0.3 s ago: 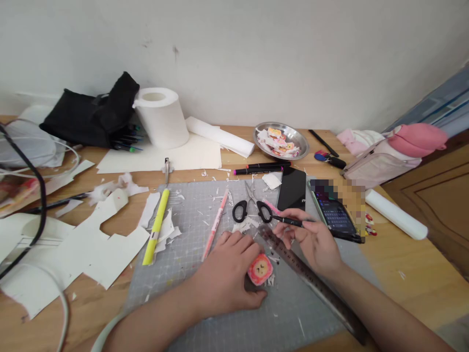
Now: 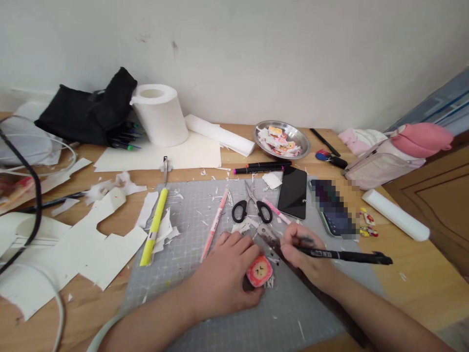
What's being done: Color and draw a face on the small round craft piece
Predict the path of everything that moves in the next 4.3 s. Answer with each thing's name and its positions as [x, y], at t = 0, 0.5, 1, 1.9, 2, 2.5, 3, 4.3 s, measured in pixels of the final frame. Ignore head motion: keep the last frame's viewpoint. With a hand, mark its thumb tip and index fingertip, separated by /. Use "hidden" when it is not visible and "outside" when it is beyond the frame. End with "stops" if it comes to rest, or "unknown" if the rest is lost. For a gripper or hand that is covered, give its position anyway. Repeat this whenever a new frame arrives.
black marker pen: [337, 255] [323, 260] [322, 259] [360, 257] [382, 259] [383, 250] [382, 253] [373, 251]
right hand: [281, 246]/[289, 251] [272, 257]/[288, 262] [271, 253]/[287, 259] [318, 225]/[326, 228] [342, 220]/[343, 220] [365, 220]/[367, 224] [364, 221]/[362, 225] [353, 221]/[351, 221]

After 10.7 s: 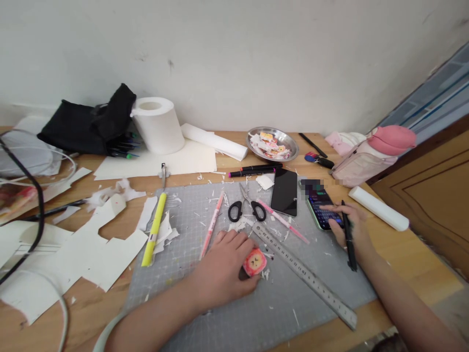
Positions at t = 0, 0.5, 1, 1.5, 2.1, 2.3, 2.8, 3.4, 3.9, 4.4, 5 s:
black marker pen: [349, 238] [346, 237] [383, 249] [380, 254] [319, 269] [314, 266] [311, 257] [305, 259] stops
right hand: [326, 218]/[324, 210] [324, 219]/[324, 211] [365, 215]/[350, 221] [360, 217]/[343, 221] [271, 248]/[262, 262] [267, 250]/[259, 251] [264, 256]/[275, 257] stops

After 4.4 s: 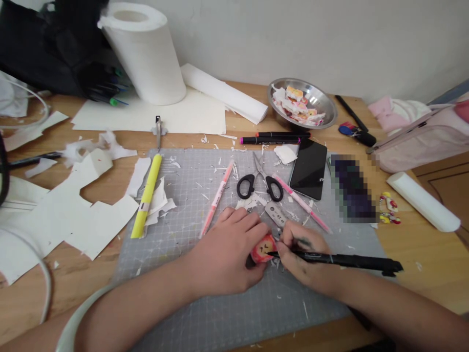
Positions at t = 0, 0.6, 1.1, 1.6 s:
black marker pen: [337, 259] [337, 263] [335, 249] [334, 250]

